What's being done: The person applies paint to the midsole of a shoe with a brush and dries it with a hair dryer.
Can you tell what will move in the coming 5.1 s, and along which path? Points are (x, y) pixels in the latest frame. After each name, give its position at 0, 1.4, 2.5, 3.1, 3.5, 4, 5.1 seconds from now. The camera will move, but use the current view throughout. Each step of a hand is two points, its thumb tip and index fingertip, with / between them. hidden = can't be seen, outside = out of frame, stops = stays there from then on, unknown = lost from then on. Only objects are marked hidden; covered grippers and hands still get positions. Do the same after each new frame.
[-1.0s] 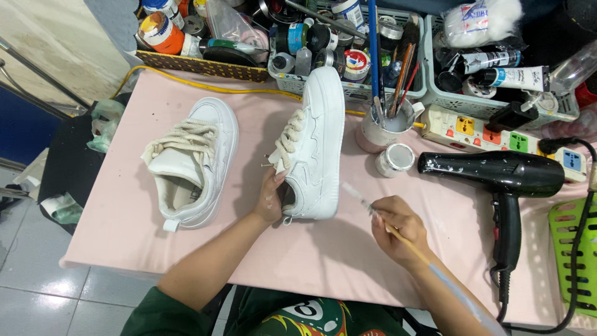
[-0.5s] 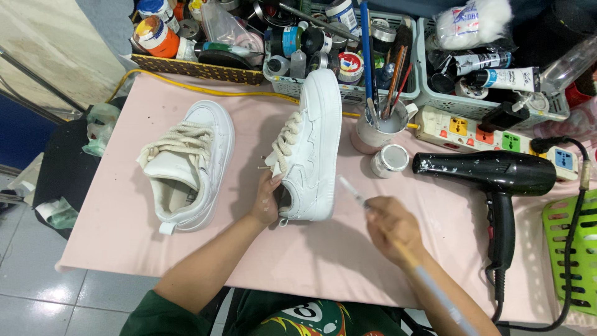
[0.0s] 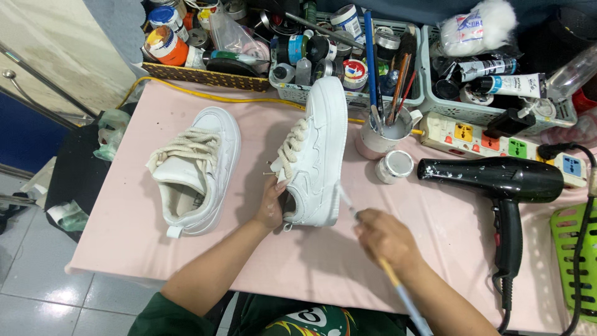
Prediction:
long blue-handled paintbrush: (388, 271) (388, 278) (442, 230) (435, 235) (417, 245) (398, 254) (445, 151)
right hand: (355, 224)/(369, 232) (354, 238)/(365, 244) (357, 206)/(364, 199) (371, 188)/(383, 186) (360, 198)/(369, 198) (360, 213)/(359, 210) (406, 162)/(415, 157)

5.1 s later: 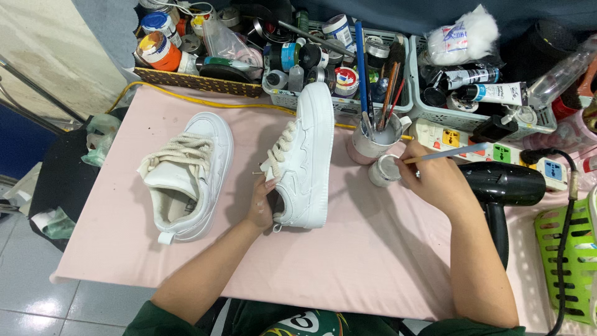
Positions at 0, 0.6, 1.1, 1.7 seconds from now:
long blue-handled paintbrush: (437, 156) (446, 199) (437, 226) (451, 222)
right hand: (399, 166)/(408, 161) (370, 189)/(379, 187) (356, 197)/(368, 193) (386, 179)/(396, 181)

